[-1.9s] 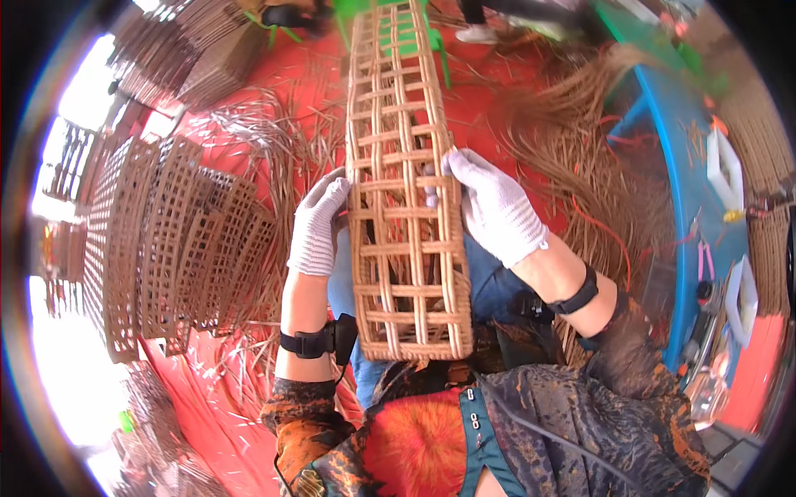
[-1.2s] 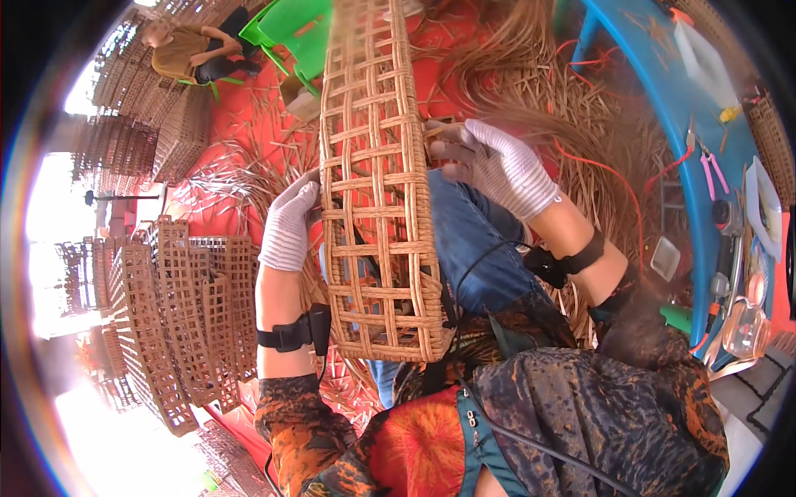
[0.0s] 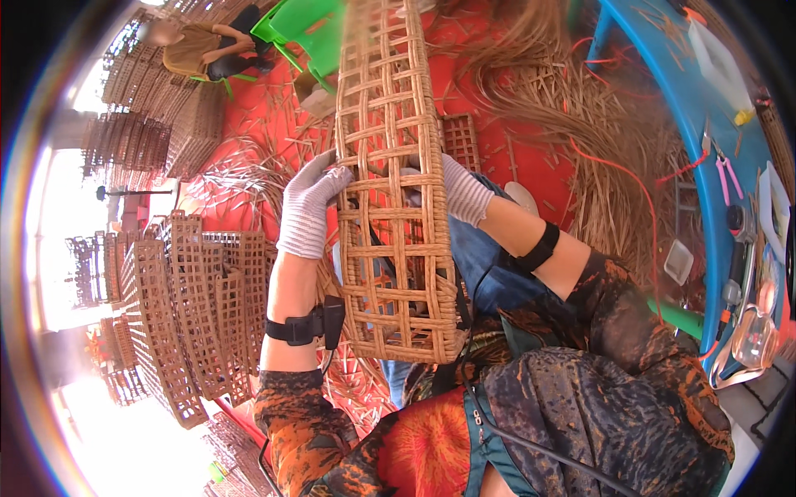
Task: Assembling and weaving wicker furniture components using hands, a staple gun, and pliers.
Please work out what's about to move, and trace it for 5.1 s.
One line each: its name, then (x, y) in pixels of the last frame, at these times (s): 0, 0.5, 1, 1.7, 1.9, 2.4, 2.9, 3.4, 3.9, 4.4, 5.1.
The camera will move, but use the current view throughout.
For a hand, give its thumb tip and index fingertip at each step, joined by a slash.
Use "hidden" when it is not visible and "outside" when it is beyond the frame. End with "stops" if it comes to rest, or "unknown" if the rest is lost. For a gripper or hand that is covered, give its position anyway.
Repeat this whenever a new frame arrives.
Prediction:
woven wicker lattice frame: (393, 186) (391, 186) (393, 182) (396, 178) (396, 176) (397, 179) (396, 179) (396, 180) (394, 169) (407, 153) (410, 175)
tan wicker strip: hidden hidden hidden (350, 145) (349, 145) (338, 148) (337, 142) (291, 123) (292, 139) (304, 153) (322, 151)
left hand: (343, 170)/(342, 152) (342, 175)/(336, 155) (343, 171)/(334, 150) (347, 143)/(343, 153) (349, 143)/(345, 155) (338, 146)/(340, 151) (335, 137)/(340, 144) (238, 101)/(244, 105) (251, 136)/(269, 131) (286, 123)/(291, 111) (277, 118)/(279, 98)
right hand: (401, 163)/(390, 168) (395, 135)/(374, 152) (372, 152)/(360, 149) (360, 150)/(348, 152) (400, 148)/(372, 149) (377, 145)/(354, 145) (365, 147)/(349, 145) (401, 158)/(385, 144) (427, 221)/(404, 231) (427, 221)/(390, 253) (455, 188)/(438, 217)

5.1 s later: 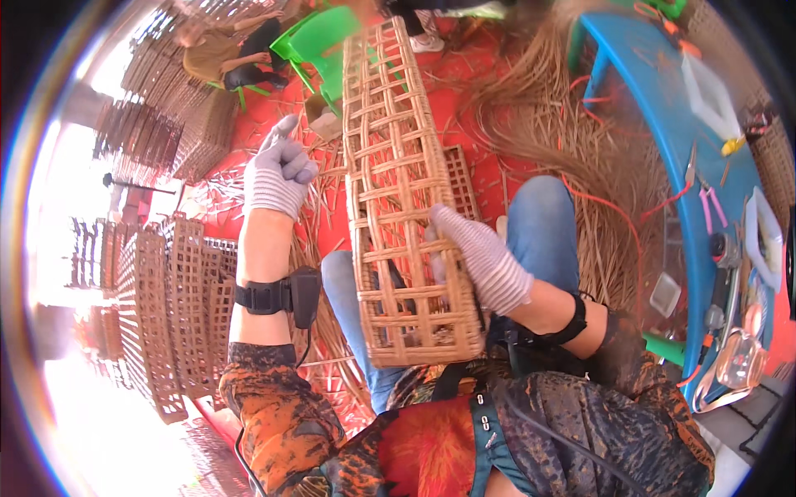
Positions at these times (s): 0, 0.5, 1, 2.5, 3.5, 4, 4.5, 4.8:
woven wicker lattice frame: (402, 199) (364, 231) (343, 236) (312, 263) (350, 262) (339, 258) (321, 246) (321, 246)
gray and red staple gun: (724, 280) (724, 280) (724, 280) (724, 280) (724, 280) (724, 280) (724, 280) (750, 244)
tan wicker strip: (326, 171) (311, 208) (306, 244) (297, 268) hidden hidden (291, 277) (293, 272)
left hand: (289, 137)/(292, 119) (312, 210)/(311, 202) (301, 243)/(312, 259) (292, 273)/(305, 278) (284, 275)/(296, 277) (275, 276)/(284, 264) (283, 272)/(287, 281) (290, 271)/(294, 280)
right hand: (441, 212)/(425, 239) (412, 230)/(413, 264) (412, 211)/(421, 240) (312, 252)/(293, 262) (298, 271)/(295, 268) (632, 133)/(639, 111) (713, 280)/(734, 268) (756, 239)/(768, 236)

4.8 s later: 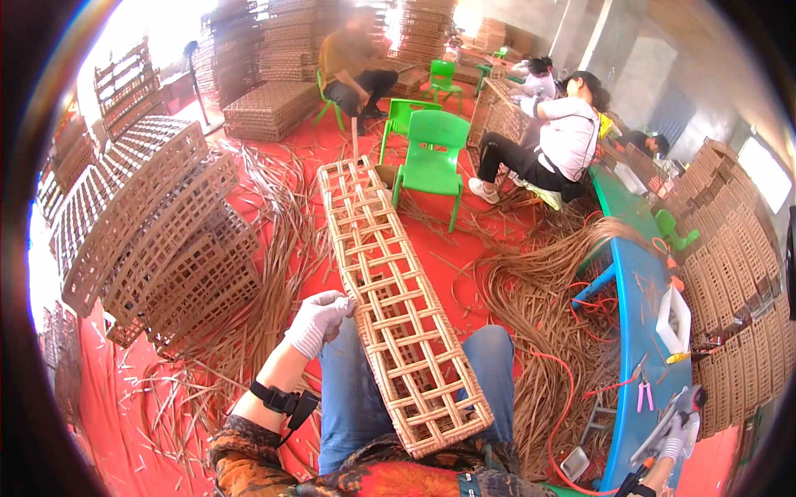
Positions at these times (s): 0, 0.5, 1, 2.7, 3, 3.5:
gray and red staple gun: (669, 420) (548, 251) (339, 273) (327, 267) (335, 264) (350, 262)
left hand: (352, 301)/(346, 310) (354, 300)/(351, 307) (355, 299)/(355, 308) (353, 300)/(359, 309) stops
right hand: (675, 418)/(687, 416) (587, 282)/(594, 271) (433, 296)/(421, 267) (411, 280)/(390, 264) (412, 277)/(392, 262) (426, 283)/(414, 264)

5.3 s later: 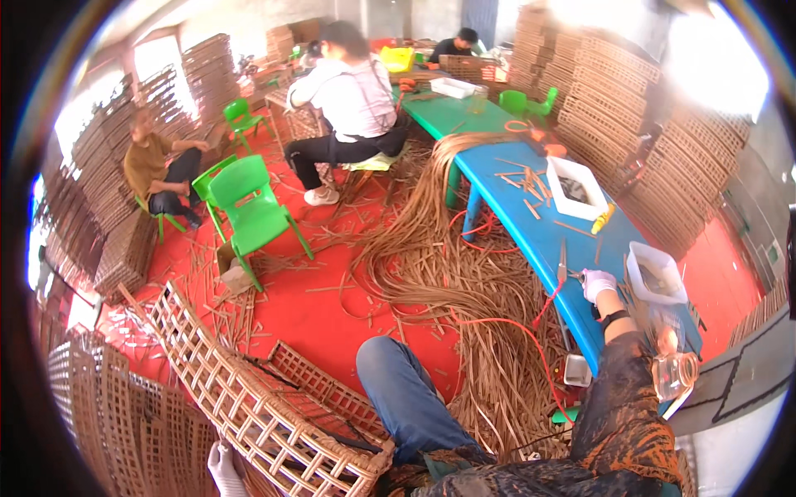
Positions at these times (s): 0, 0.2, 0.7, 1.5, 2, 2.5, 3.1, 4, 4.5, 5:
woven wicker lattice frame: (261, 410) (272, 411) (243, 415) (243, 415) (256, 431) (257, 435) (246, 429) (278, 404) (270, 406) (258, 417)
pink-handled pliers: (572, 273) (567, 242) (203, 443) (223, 449) (217, 441) (213, 448) (212, 442) (556, 268) (560, 287) (560, 287)
tan wicker strip: hidden hidden (198, 462) (207, 434) (220, 460) (219, 461) (176, 435) hidden hidden hidden
left hand: (222, 446)/(232, 450) (217, 438)/(222, 443) (283, 463)/(263, 435) (209, 425)/(222, 427) (194, 404)/(202, 412) (190, 402)/(198, 412) (175, 444)/(184, 447) (188, 348)/(174, 339) (189, 361)/(172, 348) (184, 366)/(177, 348)
right hand: (581, 280)/(582, 277) (568, 246)/(571, 249) (249, 419)/(237, 410) (257, 436)/(242, 412) (247, 425)/(238, 399) (241, 429)/(234, 406) (242, 430)/(244, 405) (549, 274)/(564, 266) (393, 339)/(388, 340) (288, 485)/(290, 450)

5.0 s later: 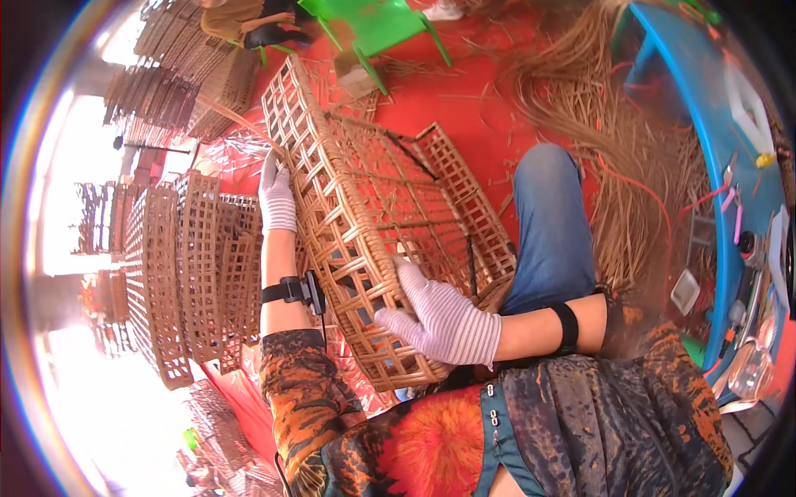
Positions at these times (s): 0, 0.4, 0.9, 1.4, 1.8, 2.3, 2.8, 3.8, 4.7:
woven wicker lattice frame: (367, 224) (376, 216) (391, 193) (404, 172) (406, 159) (396, 164) (403, 162) (409, 154) (398, 176)
tan wicker strip: (234, 119) (234, 119) (234, 119) (284, 151) (276, 147) (254, 143) (254, 150) (263, 148) (236, 125)
left hand: (283, 169)/(276, 151) (288, 161)/(284, 140) (290, 122)/(292, 131) (271, 118)/(278, 130) (259, 112)/(273, 128) (233, 119)/(249, 134) (224, 114)/(239, 123) (263, 86)/(273, 100) (262, 137)/(261, 134)
right hand: (383, 318)/(398, 269) (420, 238)/(420, 242) (340, 144)/(341, 138) (316, 146)/(313, 140) (315, 136)/(312, 131) (306, 131)/(303, 121) (314, 122)/(300, 122) (306, 122)/(302, 140) (319, 116)/(318, 113)

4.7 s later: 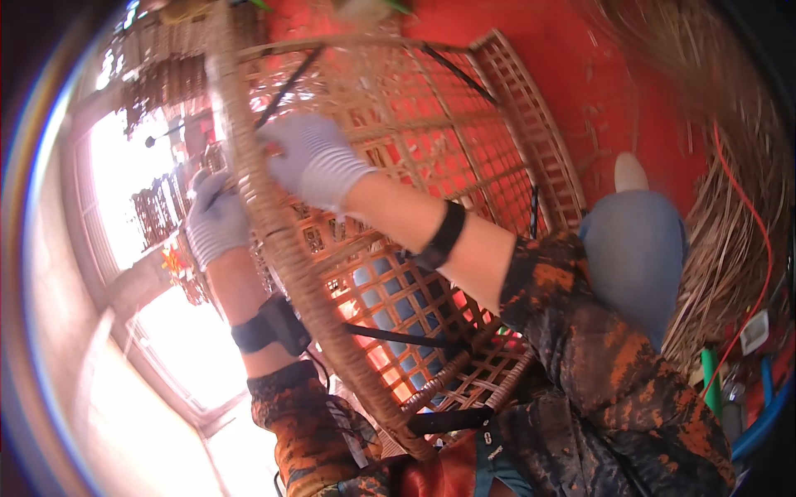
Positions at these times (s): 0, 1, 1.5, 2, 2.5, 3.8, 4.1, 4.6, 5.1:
woven wicker lattice frame: (379, 236) (415, 256) (407, 229) (390, 218) (392, 221) (386, 219) (390, 217) (391, 224) (403, 209)
tan wicker strip: (209, 159) (206, 119) (170, 156) (179, 163) (152, 160) (255, 168) (263, 170) (222, 169) (227, 144)
left hand: (230, 183)/(228, 179) (239, 115)/(247, 111) (217, 156)/(222, 143) (301, 157)/(282, 136) (297, 157)/(265, 146) (274, 156)/(274, 160) (275, 155)/(274, 160) (273, 145)/(277, 153) (254, 166)/(257, 161)
right hand: (267, 154)/(269, 139) (500, 374)/(500, 354) (240, 229)/(231, 197) (227, 151)/(246, 145) (184, 172)/(202, 164) (264, 118)/(287, 95) (272, 115)/(288, 108) (258, 124)/(273, 112) (277, 144)/(286, 119)

